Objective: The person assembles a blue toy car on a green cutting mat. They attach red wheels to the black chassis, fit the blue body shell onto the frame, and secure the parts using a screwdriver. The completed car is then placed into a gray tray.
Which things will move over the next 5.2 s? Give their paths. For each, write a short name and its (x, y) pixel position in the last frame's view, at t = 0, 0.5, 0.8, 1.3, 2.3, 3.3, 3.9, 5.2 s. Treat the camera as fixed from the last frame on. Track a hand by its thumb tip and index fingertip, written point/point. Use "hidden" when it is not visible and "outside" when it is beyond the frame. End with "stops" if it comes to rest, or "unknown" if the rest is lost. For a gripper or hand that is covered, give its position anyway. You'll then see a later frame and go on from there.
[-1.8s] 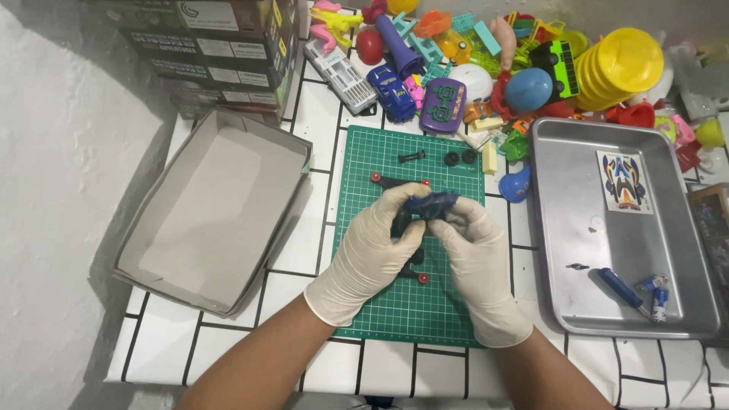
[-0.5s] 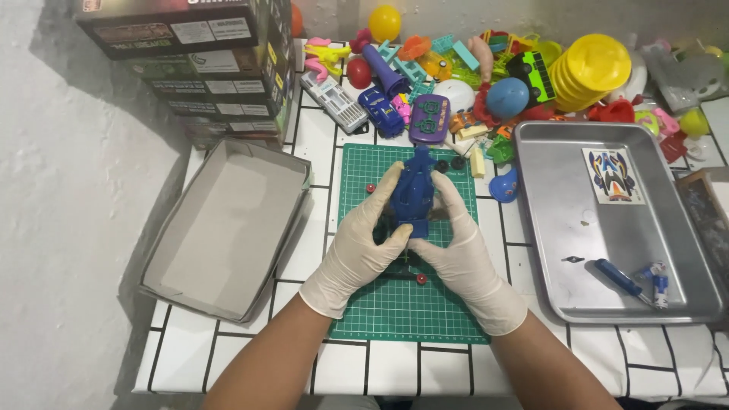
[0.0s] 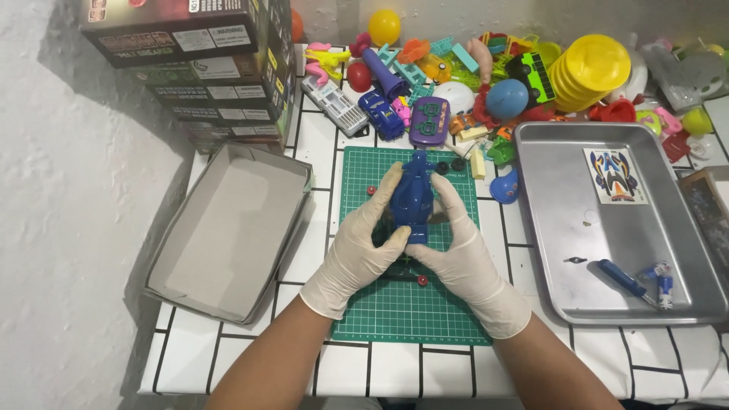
blue car body shell: (412, 197) (441, 215) (454, 222) (443, 233) (444, 243) stops
small black wheel: (458, 164) (458, 164) (458, 164) (458, 164) (458, 164) (458, 164) (465, 182) (447, 205)
left hand: (410, 230)/(398, 166) (397, 210)/(400, 174) (396, 213)/(398, 182) (407, 246)/(400, 192) (405, 238)/(393, 184) (372, 206)/(369, 179) (391, 225)/(375, 230) (380, 204)/(376, 214)
right hand: (397, 246)/(432, 168) (435, 209)/(456, 170) (448, 208)/(453, 190) (451, 214)/(465, 198) (472, 209)/(458, 180) (465, 190)/(457, 155) (464, 189)/(466, 169) (448, 201)/(441, 190)

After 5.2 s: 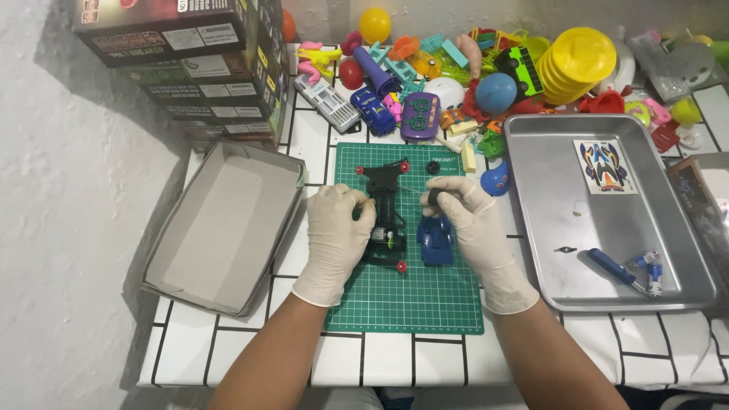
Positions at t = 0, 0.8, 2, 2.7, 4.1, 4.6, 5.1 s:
black car chassis with red rollers: (385, 216) (388, 215) (397, 223) (396, 223) (503, 181) (463, 196) (416, 219)
small black wheel: (435, 197) (438, 191) (427, 196) (427, 197) (541, 163) (497, 169) (442, 188)
small black wheel: (433, 167) (433, 167) (433, 167) (433, 167) (433, 169) (409, 164) (370, 188)
left hand: (370, 198)/(367, 207) (382, 200)/(371, 190) (403, 210)/(399, 193) (397, 209)/(396, 190) (428, 181)/(433, 163) (419, 175)/(419, 153) (381, 196)/(376, 176)
right hand: (436, 193)/(429, 183) (436, 197)/(434, 176) (427, 199)/(428, 185) (430, 197)/(431, 186) (519, 169)/(542, 163) (477, 180)/(498, 170) (422, 201)/(438, 186)

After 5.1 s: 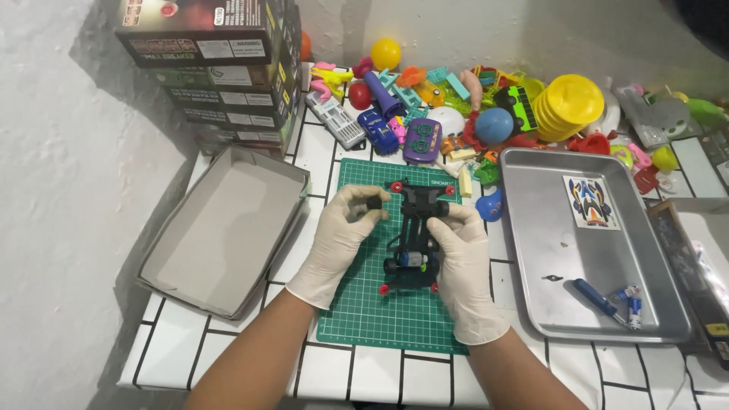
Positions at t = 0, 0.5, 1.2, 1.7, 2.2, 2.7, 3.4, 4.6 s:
black car chassis with red rollers: (416, 236) (415, 232) (411, 234) (410, 234) (408, 237) (411, 234) (401, 240) (387, 244)
small black wheel: (374, 203) (380, 199) (386, 206) (386, 208) (388, 209) (393, 206) (394, 205) (381, 207)
left hand: (384, 212)/(380, 192) (382, 201)/(384, 181) (389, 214)/(383, 192) (392, 218)/(384, 197) (394, 219)/(386, 199) (414, 238)/(410, 222) (407, 235)/(399, 226) (353, 185)/(374, 191)
right hand: (422, 219)/(439, 206) (421, 216)/(436, 204) (420, 218)/(435, 206) (420, 221)/(435, 212) (416, 222)/(430, 210) (421, 221)/(440, 206) (416, 230)/(420, 192) (401, 222)/(405, 189)

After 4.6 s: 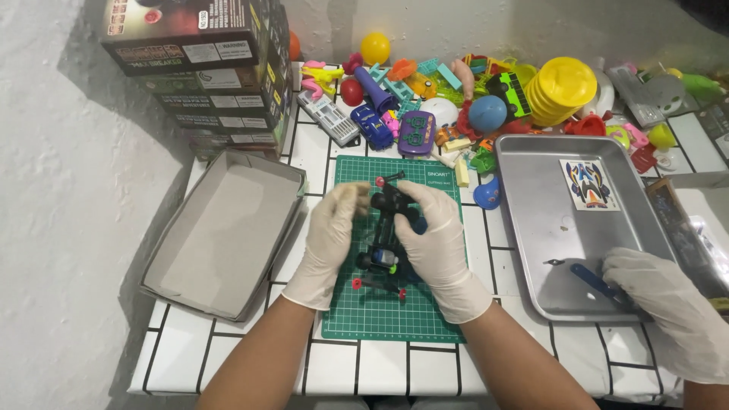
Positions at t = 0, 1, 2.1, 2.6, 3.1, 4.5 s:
small black wheel: (378, 202) (369, 220) stops
left hand: (348, 182)/(370, 186) (342, 182)/(354, 183) (371, 202)/(370, 180) (365, 200)/(345, 161) (367, 199)/(368, 181) (379, 212)/(386, 207)
right hand: (399, 216)/(401, 182) (391, 230)/(384, 205) (436, 203)/(433, 220) (448, 201)/(441, 217) (444, 206)/(450, 185) (409, 227)/(414, 193)

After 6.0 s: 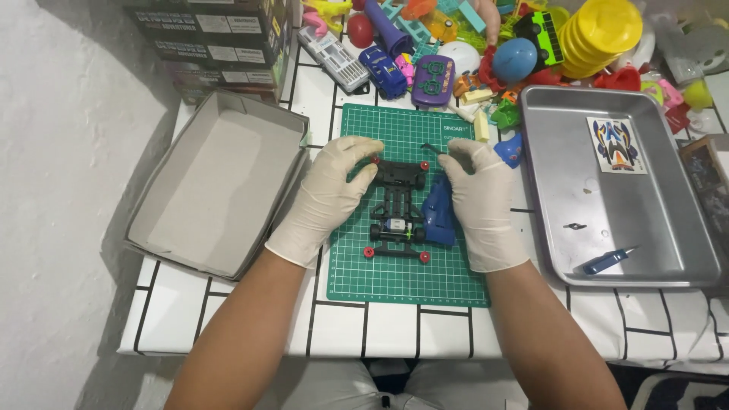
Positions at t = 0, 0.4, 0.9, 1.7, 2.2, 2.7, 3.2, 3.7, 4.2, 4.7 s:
blue screwdriver: (606, 262) (606, 262) (603, 248) (476, 126) (453, 140) (448, 142) (445, 144) stops
left hand: (378, 167)/(385, 147) (378, 166)/(382, 151) (376, 167)/(385, 157) (410, 189)/(418, 163) (413, 186)/(425, 168) (412, 188)/(424, 171) (408, 188)/(424, 170) (405, 187)/(423, 172) (409, 185)/(425, 145) (394, 189)/(378, 148)
right hand: (442, 158)/(451, 142) (508, 179)/(501, 159) (609, 257)/(602, 242) (481, 122)/(492, 84) (458, 138)/(461, 109) (453, 140)/(453, 111) (448, 144)/(450, 111) (445, 148)/(449, 114) stops

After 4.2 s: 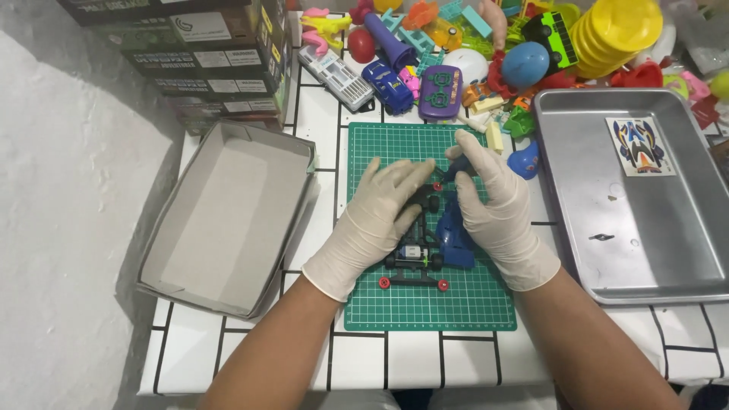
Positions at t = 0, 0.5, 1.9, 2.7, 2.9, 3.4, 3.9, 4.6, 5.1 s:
blue screwdriver: (458, 167) (456, 169) (380, 162) (378, 160) (377, 160) (377, 161) (436, 166) (468, 286) (468, 285)
left hand: (421, 206)/(435, 164) (406, 209)/(386, 168) (406, 209)/(384, 180) (406, 209)/(385, 180) (406, 208)/(385, 179) (406, 208)/(384, 179) (406, 208)/(382, 162) (414, 214)/(405, 174) (413, 213)/(405, 174)
right hand: (460, 170)/(460, 132) (454, 172)/(462, 133) (398, 163)/(394, 127) (396, 162)/(388, 123) (389, 164)/(386, 123) (395, 162)/(389, 122) (454, 167)/(468, 118) (473, 276)/(480, 249) (473, 275)/(480, 248)

